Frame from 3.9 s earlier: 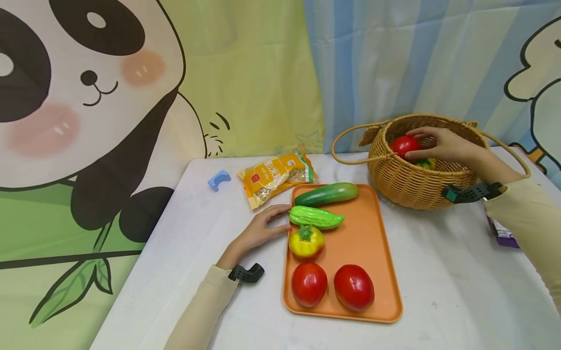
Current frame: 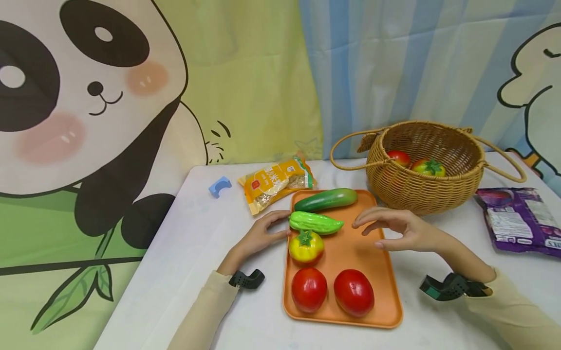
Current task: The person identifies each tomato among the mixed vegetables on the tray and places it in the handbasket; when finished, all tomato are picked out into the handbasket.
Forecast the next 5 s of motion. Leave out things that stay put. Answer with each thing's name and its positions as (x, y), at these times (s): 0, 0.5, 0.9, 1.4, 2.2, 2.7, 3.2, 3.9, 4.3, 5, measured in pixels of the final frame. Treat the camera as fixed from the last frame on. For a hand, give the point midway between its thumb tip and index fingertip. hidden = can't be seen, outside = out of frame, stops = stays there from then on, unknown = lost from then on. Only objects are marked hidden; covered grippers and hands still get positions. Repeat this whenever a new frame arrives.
red tomato: (353, 293) (353, 293) (353, 293) (353, 293) (353, 294) (355, 295) (360, 289) (371, 269) (378, 258) (397, 232)
right hand: (367, 236) (360, 254) (353, 270) (351, 289) (350, 299) (352, 299) (357, 292) (369, 273) (377, 261) (400, 234)

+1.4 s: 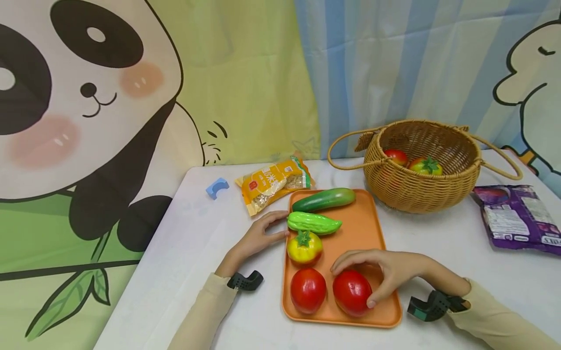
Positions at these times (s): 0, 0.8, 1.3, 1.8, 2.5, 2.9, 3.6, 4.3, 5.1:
red tomato: (352, 293) (352, 294) (354, 295) (359, 289) (369, 268) (376, 257) (396, 231) (406, 200) (430, 163)
right hand: (350, 289) (349, 299) (351, 299) (356, 293) (368, 273) (376, 261) (398, 234) (407, 202) (434, 164)

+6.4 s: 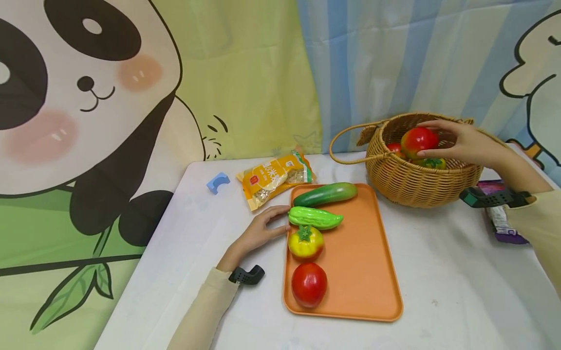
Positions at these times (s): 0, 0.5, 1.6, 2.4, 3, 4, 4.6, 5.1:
red tomato: (420, 144) (411, 150) (412, 156) hidden hidden hidden hidden hidden
right hand: (421, 139) (411, 147) (409, 148) (413, 143) (405, 151) (382, 164) (346, 197) (330, 211)

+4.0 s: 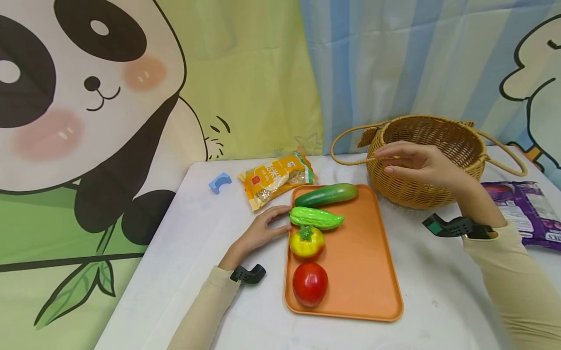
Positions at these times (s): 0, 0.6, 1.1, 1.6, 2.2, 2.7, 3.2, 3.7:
right hand: (383, 165) (347, 197) (331, 211) (320, 227) (309, 245) (306, 252) (307, 251) (310, 246)

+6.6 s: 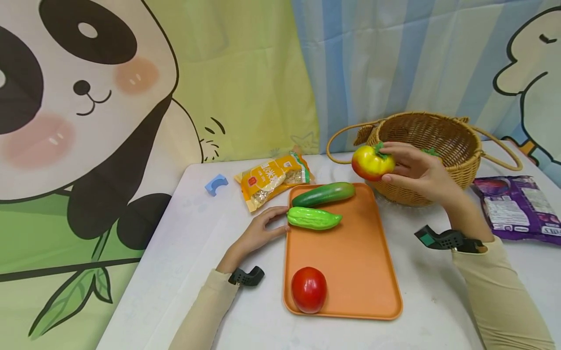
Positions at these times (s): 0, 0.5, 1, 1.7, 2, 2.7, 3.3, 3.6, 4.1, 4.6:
yellow tomato with green stem: (373, 162) (389, 147) (406, 143) (414, 144) (412, 146) (409, 152) stops
right hand: (384, 167) (400, 153) (417, 147) (423, 143) (419, 144) (409, 153) (410, 154) (409, 153) (409, 150) (411, 146)

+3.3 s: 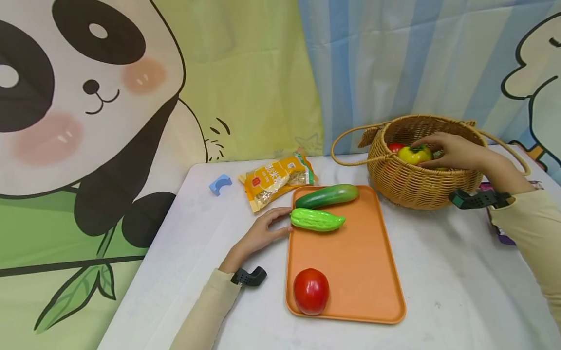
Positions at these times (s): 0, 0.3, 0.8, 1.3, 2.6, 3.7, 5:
right hand: (415, 157) (414, 155) (415, 153) (417, 149) (403, 157) (355, 203) (316, 273)

